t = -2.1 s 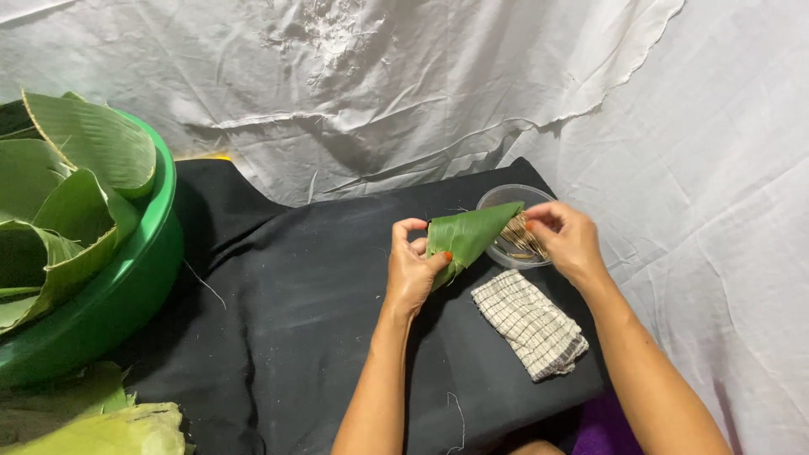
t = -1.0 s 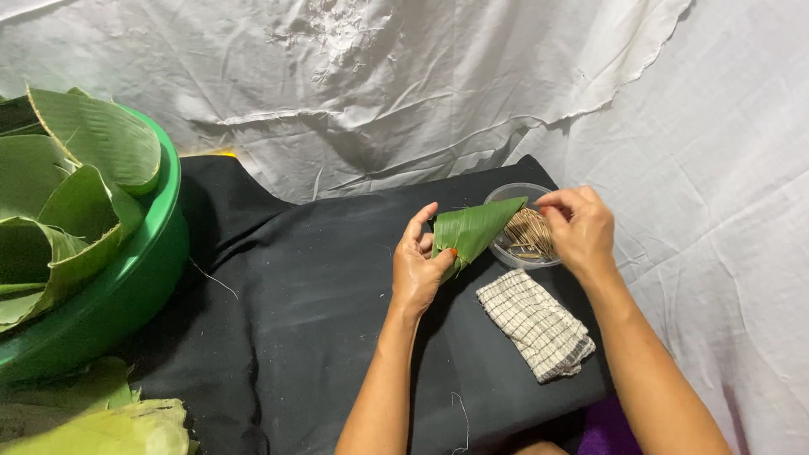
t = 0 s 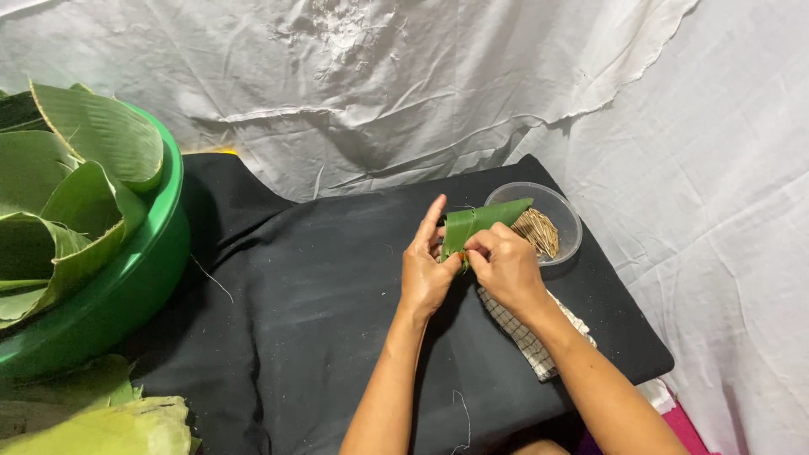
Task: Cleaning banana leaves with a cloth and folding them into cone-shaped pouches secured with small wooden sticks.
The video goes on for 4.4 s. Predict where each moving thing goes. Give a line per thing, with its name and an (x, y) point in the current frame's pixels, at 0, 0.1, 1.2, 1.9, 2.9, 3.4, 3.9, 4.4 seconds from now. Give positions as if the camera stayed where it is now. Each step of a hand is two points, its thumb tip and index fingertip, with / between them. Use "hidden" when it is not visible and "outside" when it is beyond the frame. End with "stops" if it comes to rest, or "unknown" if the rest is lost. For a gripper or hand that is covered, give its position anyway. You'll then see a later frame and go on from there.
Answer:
green banana leaf cone: (477, 224) (475, 222) (474, 222) (469, 221) (472, 234) (437, 321) (386, 409) (359, 410)
left hand: (462, 259)/(442, 198) (462, 255)/(432, 201) (454, 248)/(445, 212) (460, 255)/(445, 210) (457, 258)/(456, 222) (419, 346)/(417, 291) (343, 454)/(330, 407) (312, 440)/(304, 409)
right hand: (473, 255)/(469, 253) (475, 255)/(472, 251) (470, 250)/(471, 240) (470, 249)/(469, 239) (476, 252)/(477, 240) (503, 303)/(502, 272) (454, 440)/(461, 389) (425, 451)/(435, 421)

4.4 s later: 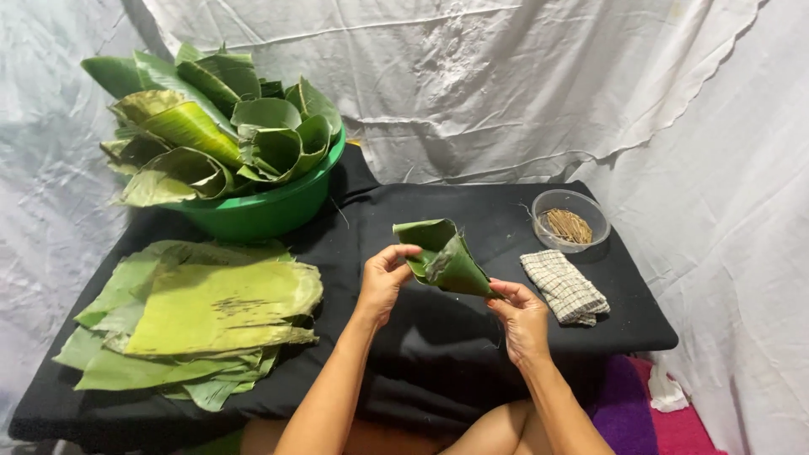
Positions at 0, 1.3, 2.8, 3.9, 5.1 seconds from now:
green banana leaf cone: (447, 262) (445, 277) (443, 275) (424, 275) (312, 165)
left hand: (421, 266)/(418, 250) (404, 246)/(405, 247) (401, 261)/(396, 232) (374, 271)/(360, 241) (236, 163)/(240, 147)
right hand: (483, 301)/(492, 285) (491, 315)/(492, 299) (495, 302)/(503, 284) (478, 307)/(485, 296) (388, 182)/(386, 162)

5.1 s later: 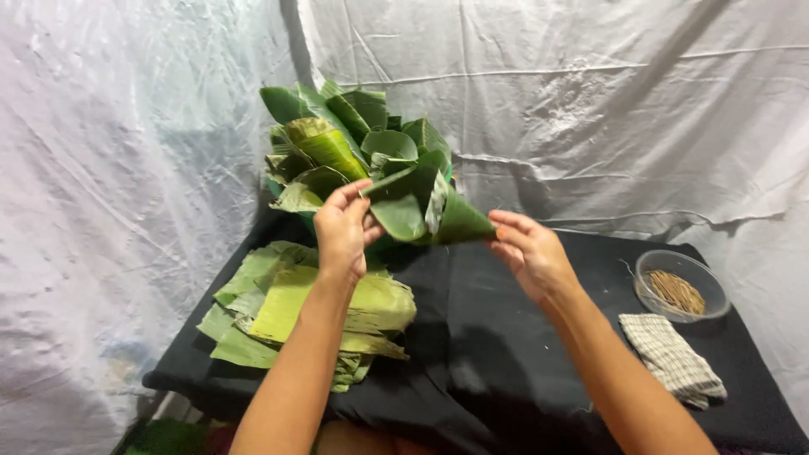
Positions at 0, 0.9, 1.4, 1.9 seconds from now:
green banana leaf cone: (427, 209) (354, 102) (362, 120) (379, 123)
left hand: (363, 199)/(368, 185) (310, 99)/(310, 91) (335, 116)/(332, 103) (330, 131)/(332, 112)
right hand: (496, 234)/(493, 214) (396, 131)/(387, 106) (393, 134)/(385, 104) (371, 155)/(360, 117)

